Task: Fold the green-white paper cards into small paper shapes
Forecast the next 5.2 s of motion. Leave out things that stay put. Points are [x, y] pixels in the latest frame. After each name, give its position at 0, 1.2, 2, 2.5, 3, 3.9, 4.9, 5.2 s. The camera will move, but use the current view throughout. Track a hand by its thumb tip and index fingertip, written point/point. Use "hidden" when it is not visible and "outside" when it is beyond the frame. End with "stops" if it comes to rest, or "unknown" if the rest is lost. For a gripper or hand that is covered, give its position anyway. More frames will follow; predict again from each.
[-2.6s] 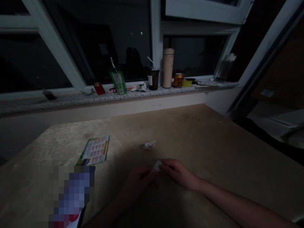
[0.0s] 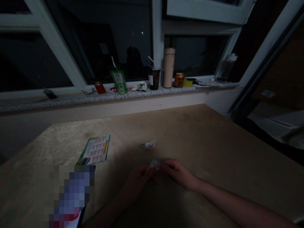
folded green-white paper card: [154, 165] [160, 165] [157, 162] [156, 163] [157, 162] [158, 167] [157, 163] [156, 163]
left hand: [155, 166]/[156, 180] [157, 168]/[160, 182] [151, 163]/[155, 178] [150, 163]/[155, 176] [151, 165]/[153, 178] [157, 169]/[156, 184] [153, 164]/[155, 180] [157, 172]/[156, 169]
right hand: [160, 166]/[164, 176] [158, 169]/[162, 179] [161, 162]/[167, 176] [163, 160]/[167, 172] [163, 159]/[167, 172] [158, 171]/[160, 181] [162, 161]/[164, 172] [161, 160]/[165, 171]

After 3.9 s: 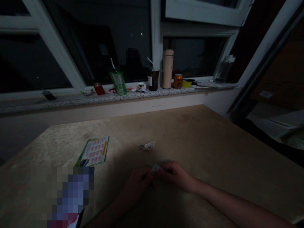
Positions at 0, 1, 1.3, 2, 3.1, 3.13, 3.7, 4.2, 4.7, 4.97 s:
folded green-white paper card: [157, 168] [156, 165] [156, 164] [153, 168] [162, 162] [162, 162] [161, 162] [159, 164] stops
left hand: [156, 170]/[155, 185] [152, 165]/[154, 181] [156, 174]/[156, 170] [156, 174]/[155, 160] [160, 169]/[161, 157] [160, 169]/[161, 157] [159, 169]/[161, 160] [160, 171]/[163, 162] [157, 167]/[154, 151] [156, 163]/[155, 153]
right hand: [157, 172]/[159, 182] [161, 162]/[163, 173] [161, 161]/[164, 173] [157, 167]/[160, 177] [159, 166]/[160, 160] [159, 166]/[159, 160] [157, 164]/[155, 161] [158, 168]/[157, 162] [164, 169]/[154, 162] [162, 167]/[154, 159]

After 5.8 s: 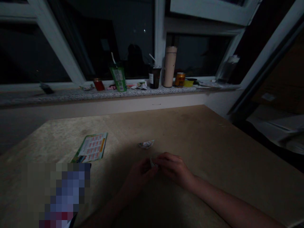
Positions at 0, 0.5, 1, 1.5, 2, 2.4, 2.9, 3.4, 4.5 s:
folded green-white paper card: [153, 163] [153, 164] [156, 170] [156, 169] [154, 170] [154, 167] [156, 167] [157, 163] [156, 163]
left hand: [158, 167]/[157, 167] [158, 171]/[157, 163] [160, 177]/[157, 173] [161, 174]/[158, 185] [162, 174]/[159, 188] [160, 169]/[158, 185] [161, 173]/[160, 188] [159, 171]/[158, 187] [150, 162]/[152, 169]
right hand: [160, 167]/[151, 162] [163, 166]/[155, 160] [155, 174]/[158, 175] [154, 166]/[160, 175] [153, 164]/[157, 180] [154, 159]/[158, 173] [155, 159]/[158, 173] [153, 165]/[157, 177] [152, 172]/[160, 181]

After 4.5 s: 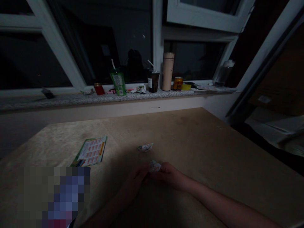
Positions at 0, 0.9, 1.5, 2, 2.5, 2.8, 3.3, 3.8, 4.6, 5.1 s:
folded green-white paper card: [155, 167] [150, 167] [153, 171] [156, 179] [153, 171] [153, 169] [152, 170] [152, 170] [153, 169] [154, 167]
left hand: [149, 165]/[151, 172] [158, 174]/[151, 184] [157, 175]/[153, 184] [156, 170]/[155, 184] [150, 165]/[152, 173] [152, 167]/[154, 164] [150, 164]/[150, 168] [149, 165]/[149, 170] [147, 167]/[150, 167] [149, 167]/[151, 171]
right hand: [151, 175]/[159, 184] [153, 167]/[153, 179] [153, 164]/[156, 174] [152, 167]/[158, 177] [152, 166]/[159, 171] [150, 170]/[158, 173] [152, 167]/[152, 170] [153, 166]/[154, 171] [155, 163]/[156, 169] [157, 159]/[159, 165]

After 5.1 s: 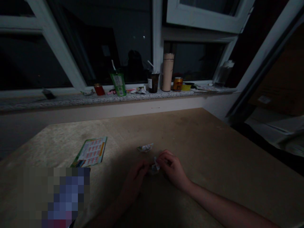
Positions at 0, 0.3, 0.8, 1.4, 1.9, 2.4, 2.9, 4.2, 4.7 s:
left hand: [149, 167]/[151, 171] [156, 172]/[149, 168] [152, 169]/[144, 163] [152, 169]/[148, 160] [151, 166]/[147, 160] [152, 163]/[151, 161] [152, 166]/[155, 162] [153, 167]/[147, 180] [154, 169]/[151, 186]
right hand: [157, 159]/[159, 166] [158, 158]/[160, 166] [157, 159]/[160, 164] [155, 163]/[154, 163] [156, 163]/[154, 166] [157, 163]/[157, 159] [151, 169]/[151, 167] [152, 169]/[159, 180] [154, 167]/[158, 178]

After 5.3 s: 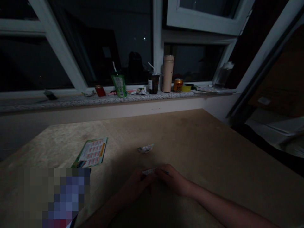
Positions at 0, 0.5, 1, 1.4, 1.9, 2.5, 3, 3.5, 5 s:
folded green-white paper card: [154, 172] [154, 166] [156, 167] [155, 168] [155, 174] [154, 175] [155, 175] [155, 166] [152, 164]
left hand: [157, 172]/[153, 187] [151, 164]/[150, 181] [147, 162]/[151, 182] [153, 168]/[150, 184] [154, 171]/[153, 186] [156, 175]/[153, 186] [158, 176]/[150, 193] [152, 165]/[151, 188] [144, 157]/[153, 169]
right hand: [154, 170]/[154, 185] [157, 164]/[154, 178] [161, 157]/[163, 172] [160, 160]/[164, 175] [158, 163]/[161, 180] [153, 172]/[156, 183] [154, 173]/[161, 181] [158, 165]/[158, 179] [162, 160]/[151, 159]

